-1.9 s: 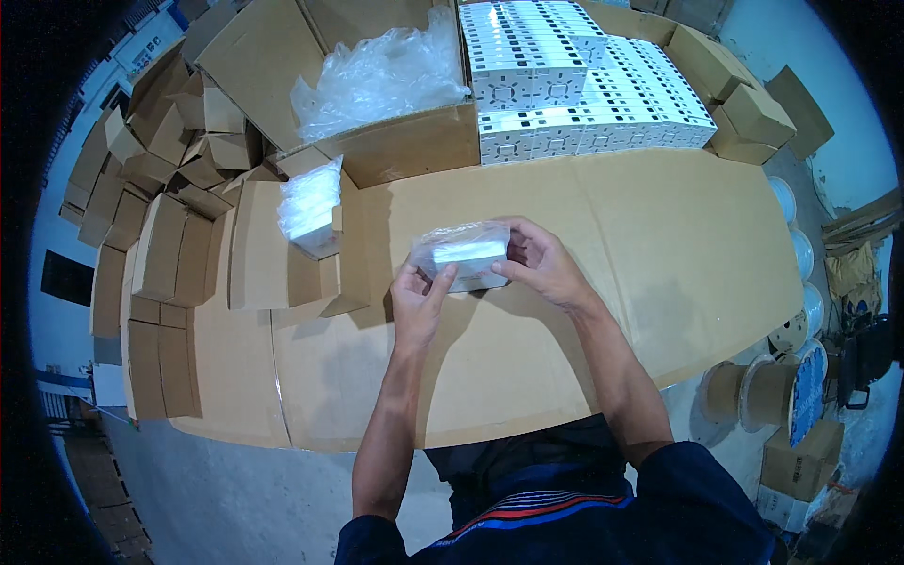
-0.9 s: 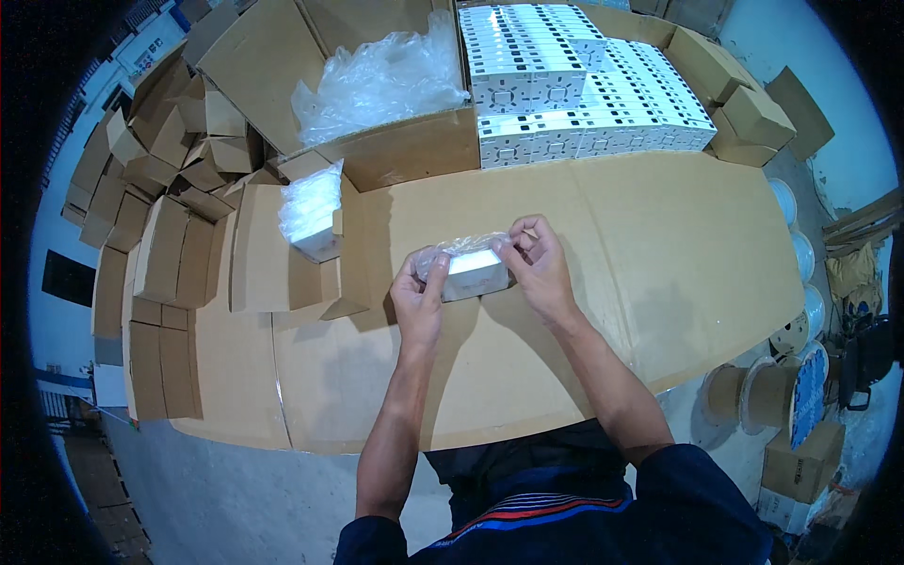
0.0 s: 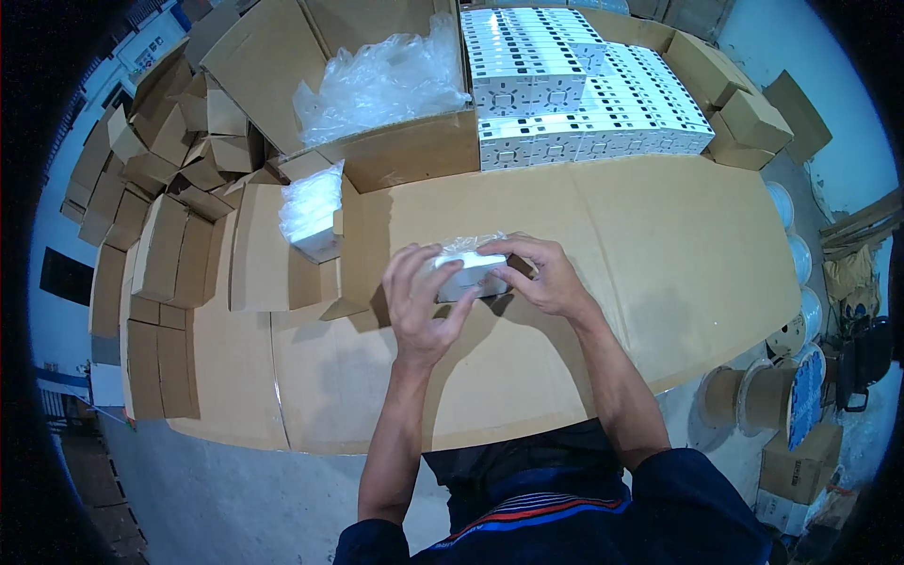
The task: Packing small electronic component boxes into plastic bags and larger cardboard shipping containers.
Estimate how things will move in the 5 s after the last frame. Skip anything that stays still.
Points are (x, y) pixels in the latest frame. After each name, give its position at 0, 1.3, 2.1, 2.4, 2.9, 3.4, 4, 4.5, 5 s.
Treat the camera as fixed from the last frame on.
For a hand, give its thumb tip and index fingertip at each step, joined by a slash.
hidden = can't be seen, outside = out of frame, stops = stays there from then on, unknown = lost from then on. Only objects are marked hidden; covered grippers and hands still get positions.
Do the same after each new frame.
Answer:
white box wrapped in a clear plastic bag: (470, 271) (460, 226) (308, 252) (309, 246) (311, 263) (315, 263) (310, 247) stops
left hand: (466, 289)/(451, 262) (441, 325)/(420, 292) (413, 336)/(395, 304) (417, 337)/(402, 297) (414, 333)/(402, 303) (413, 327)/(405, 310) (455, 291)/(446, 258) (521, 248)/(517, 222) (533, 231)/(531, 209)
right hand: (499, 269)/(482, 252) (458, 261)/(455, 242) (275, 290)/(268, 275) (279, 284)/(270, 270) (289, 293)/(267, 292) (284, 286)/(277, 280) (417, 229)/(408, 190) (638, 25)/(640, 10) (637, 41)/(635, 23)

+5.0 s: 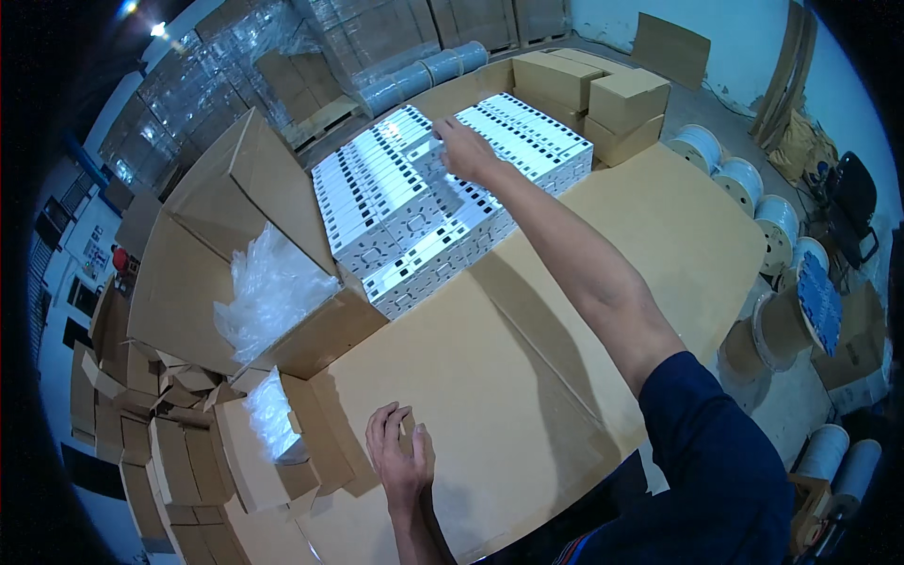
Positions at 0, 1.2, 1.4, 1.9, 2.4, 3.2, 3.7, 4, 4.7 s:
small white box with red logo: (429, 160) (394, 428) (390, 420) (394, 424) stops
left hand: (416, 430)/(407, 412) (347, 465)/(371, 455) (352, 466)/(364, 455) (372, 463)/(357, 451) (381, 465)/(361, 452) (243, 363)/(229, 346) (261, 249)/(267, 241) (260, 247)/(262, 247) (134, 304)/(134, 307)
right hand: (445, 153)/(435, 132) (387, 464)/(369, 457) (389, 463)/(373, 457) (398, 447)/(392, 431) (407, 455)/(397, 428) (396, 460)/(383, 427) (379, 437)/(371, 404) (378, 429)/(370, 397) (401, 465)/(387, 433)

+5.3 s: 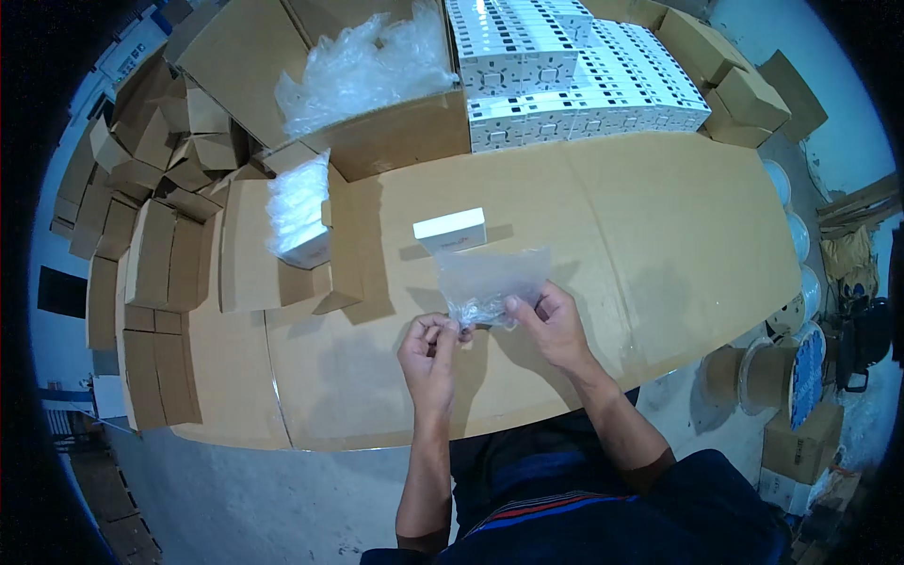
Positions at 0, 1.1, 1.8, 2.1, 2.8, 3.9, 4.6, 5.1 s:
clear plastic bag: (490, 285) (464, 311) (465, 315) (470, 314) (464, 311) (458, 309) (457, 301) (452, 299)
left hand: (447, 322)/(445, 322) (471, 326)/(463, 313) (473, 329)/(460, 308) (475, 330)/(461, 311) (471, 329)/(456, 312) (477, 333)/(456, 313) (473, 333)/(450, 306) (471, 328)/(448, 302)
right hand: (508, 307)/(504, 286) (485, 284)/(477, 260) (491, 300)/(485, 294) (489, 281)/(480, 272) (476, 287)/(470, 279) (477, 320)/(477, 306) (493, 213)/(472, 184) (478, 245)/(463, 220)

